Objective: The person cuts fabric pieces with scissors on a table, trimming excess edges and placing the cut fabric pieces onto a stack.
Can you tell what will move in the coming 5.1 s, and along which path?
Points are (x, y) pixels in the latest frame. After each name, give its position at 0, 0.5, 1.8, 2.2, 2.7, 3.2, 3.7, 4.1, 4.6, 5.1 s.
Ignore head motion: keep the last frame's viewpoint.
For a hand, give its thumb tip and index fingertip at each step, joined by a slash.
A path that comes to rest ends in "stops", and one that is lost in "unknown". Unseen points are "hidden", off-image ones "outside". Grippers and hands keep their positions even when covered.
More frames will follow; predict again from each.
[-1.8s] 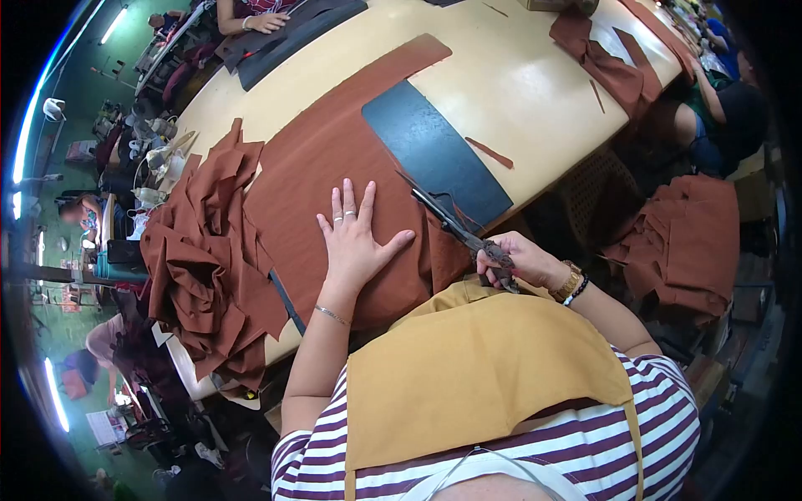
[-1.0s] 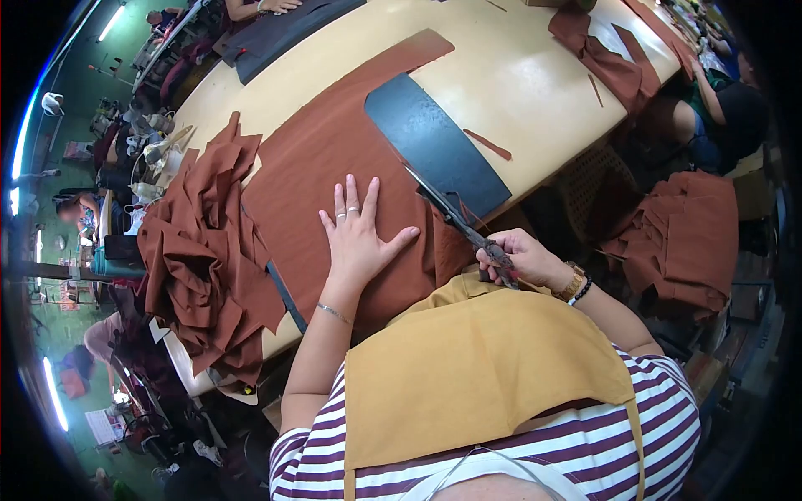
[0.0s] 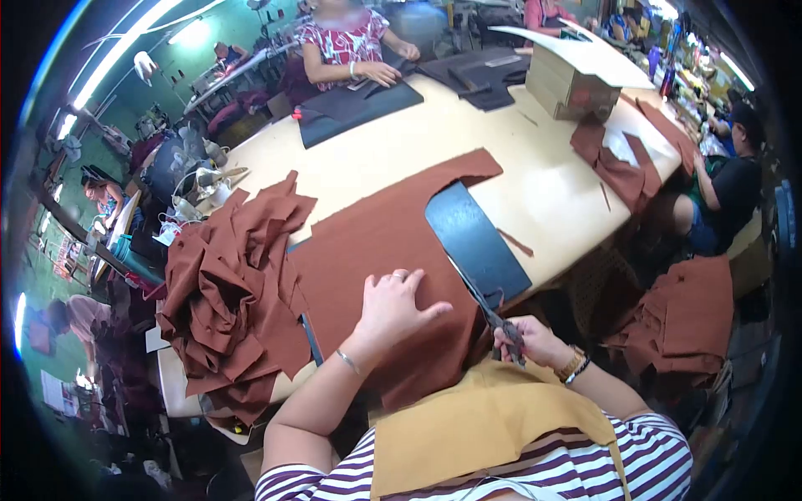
large metal scissors: (490, 313) (485, 309) (484, 303) (483, 304) (478, 297) (478, 299) (477, 304) (479, 306) (477, 307) (473, 302)
rust-brown fabric piece: (370, 250) (378, 258) hidden (396, 257) (392, 253) (388, 248) (402, 278) (399, 279) (395, 279) (390, 280)
left hand: (447, 313)/(418, 267) (433, 282)/(405, 232) unknown
right hand: (497, 330)/(497, 344) (492, 326)/(492, 338) (491, 331)/(493, 339) (491, 328)/(494, 339) (484, 317)/(487, 332) (485, 318)/(486, 330) (490, 321)/(491, 336) (489, 323)/(492, 335) (485, 327)/(489, 336) (482, 321)/(485, 332)

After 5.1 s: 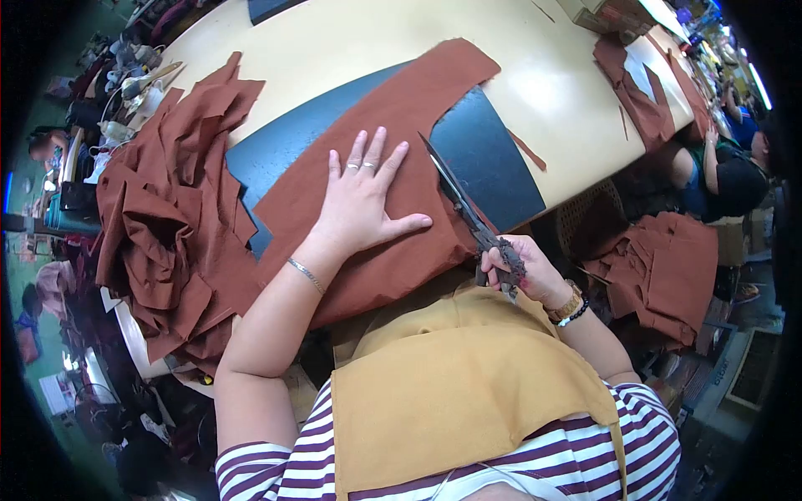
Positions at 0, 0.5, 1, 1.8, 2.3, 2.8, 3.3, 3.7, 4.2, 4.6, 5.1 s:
large metal scissors: (476, 225) (470, 223) (530, 168) (502, 134) (498, 139) (500, 128) (503, 124) (534, 211) (520, 220) (513, 214) (514, 216)
rust-brown fabric piece: (363, 188) (355, 208) (325, 257) (353, 171) (217, 160) (193, 144) (215, 120) (210, 141) (252, 117) (253, 116) (246, 120)
left hand: (424, 223)/(400, 144) (443, 219)/(400, 149) (395, 221)/(389, 166) (288, 252)/(273, 233) (156, 145)/(159, 114) (359, 54)/(323, 15) (373, 63)/(368, 52) (447, 159)/(432, 124) (437, 175)/(440, 167) (426, 173)/(434, 163) (426, 173)/(420, 141)
right hand: (487, 254)/(488, 267) (482, 260)/(479, 267) (537, 209)/(525, 217) (503, 180)/(501, 183) (502, 180)/(506, 191) (504, 173)/(499, 176) (512, 163)/(502, 167) (560, 234)/(546, 254) (562, 253)/(544, 272) (539, 248)/(539, 258) (538, 253)/(542, 262)

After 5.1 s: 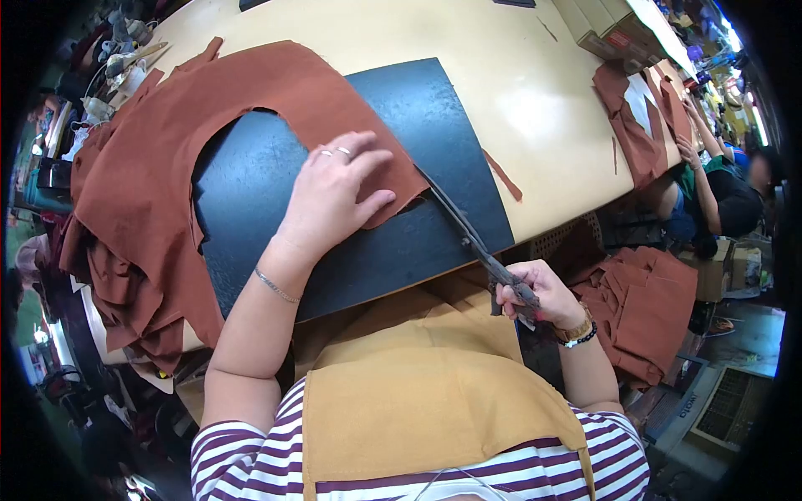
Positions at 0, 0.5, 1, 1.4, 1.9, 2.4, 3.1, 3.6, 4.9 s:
large metal scissors: (479, 248) (474, 247) (468, 245) (468, 241) (469, 239) (546, 133) (554, 137) stops
rust-brown fabric piece: (157, 150) (157, 156) (154, 160) (151, 163) (111, 189) (143, 177) (121, 178) stops
rust-brown fabric piece: hidden hidden hidden hidden hidden hidden (672, 323) (668, 323) (418, 113)
left hand: (385, 194)/(384, 157) (386, 208)/(366, 150) unknown
right hand: (500, 293)/(503, 301) (492, 289)/(494, 296) (484, 283)/(483, 288) (484, 280)/(483, 290) (482, 275)/(477, 283) (553, 166)/(552, 170) (621, 278)/(633, 273) (633, 318)/(649, 317) (350, 264)/(344, 202)

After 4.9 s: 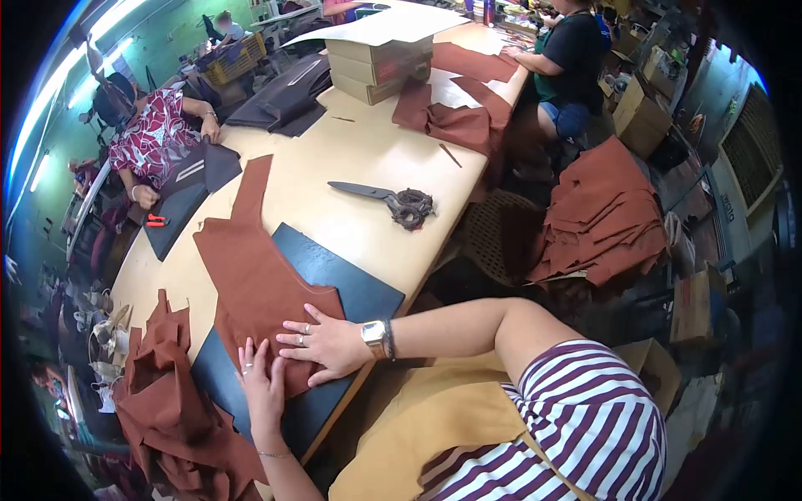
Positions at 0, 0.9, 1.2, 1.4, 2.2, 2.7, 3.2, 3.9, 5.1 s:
large metal scissors: (388, 198) (388, 198) (388, 198) (388, 198) (388, 198) (388, 198) (388, 198) (388, 198) (411, 284)
rust-brown fabric piece: (261, 286) (224, 319) (223, 324) (224, 321) (242, 321) (251, 341) (244, 337) (236, 343) (203, 348)
left hand: (275, 358)/(257, 338) (289, 370)/(259, 346) (290, 370)/(260, 345) (288, 368)/(257, 344) (286, 387)/(246, 369) (231, 386)/(211, 383) (175, 359)/(172, 357) (279, 371)/(240, 348) (295, 296)/(295, 279)
right hand: (313, 382)/(286, 349) (313, 372)/(292, 352) (314, 371)/(292, 351) (313, 371)/(287, 352) (317, 374)/(288, 348) (329, 319)/(317, 295) (335, 311)/(342, 301) (332, 269)/(329, 264) (430, 282)/(435, 300)

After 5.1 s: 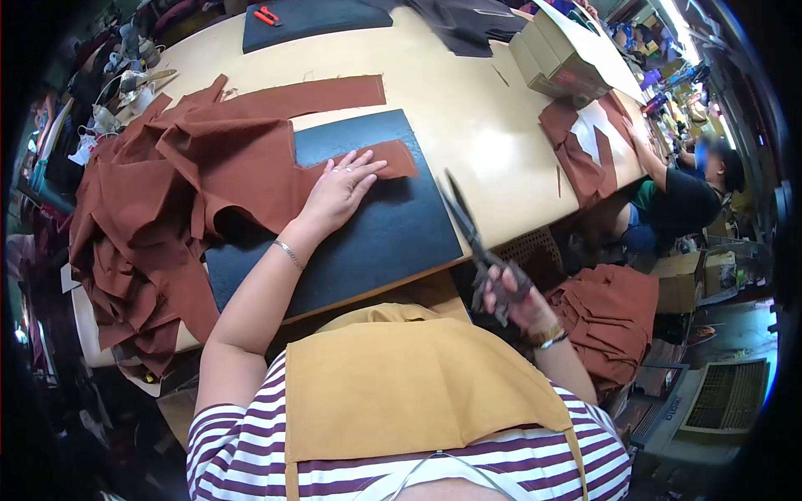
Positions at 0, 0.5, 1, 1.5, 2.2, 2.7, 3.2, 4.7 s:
large metal scissors: (480, 254) (444, 255) (446, 261) (444, 258) (446, 256) (445, 254) (447, 251) (479, 241)
rust-brown fabric piece: (257, 163) (255, 171) (253, 179) (256, 178) (260, 175) (261, 178) (263, 180) (294, 114)
right hand: (504, 268)/(491, 283) (463, 276)/(453, 292) (478, 277)/(460, 295) (454, 281)/(453, 291) (456, 283)/(455, 293) (451, 278)/(450, 285) (450, 271)/(448, 279) (492, 265)/(485, 275)

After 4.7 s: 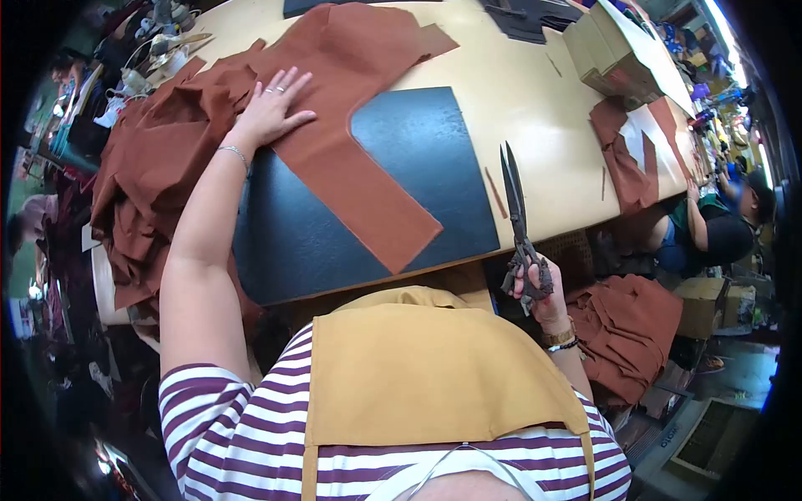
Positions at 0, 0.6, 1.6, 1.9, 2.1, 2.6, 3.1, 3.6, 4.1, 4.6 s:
large metal scissors: (520, 235) (487, 264) (441, 254) (438, 254) (443, 255) (438, 254) (434, 252) stops
rust-brown fabric piece: (336, 81) (306, 108) (326, 116) (322, 120) (321, 122) hidden hidden hidden (327, 124) (330, 128)
left hand: (313, 115)/(312, 78) (385, 253)/(397, 233) (371, 237)/(338, 172) (373, 240)/(337, 178) (372, 241)/(335, 180) unknown
right hand: (531, 264)/(522, 273) (513, 295)/(512, 300) (469, 279)/(469, 289) (458, 281)/(462, 288) (462, 283)/(468, 289) (460, 283)/(466, 286) (456, 285)/(461, 286) (452, 283)/(457, 285) stops

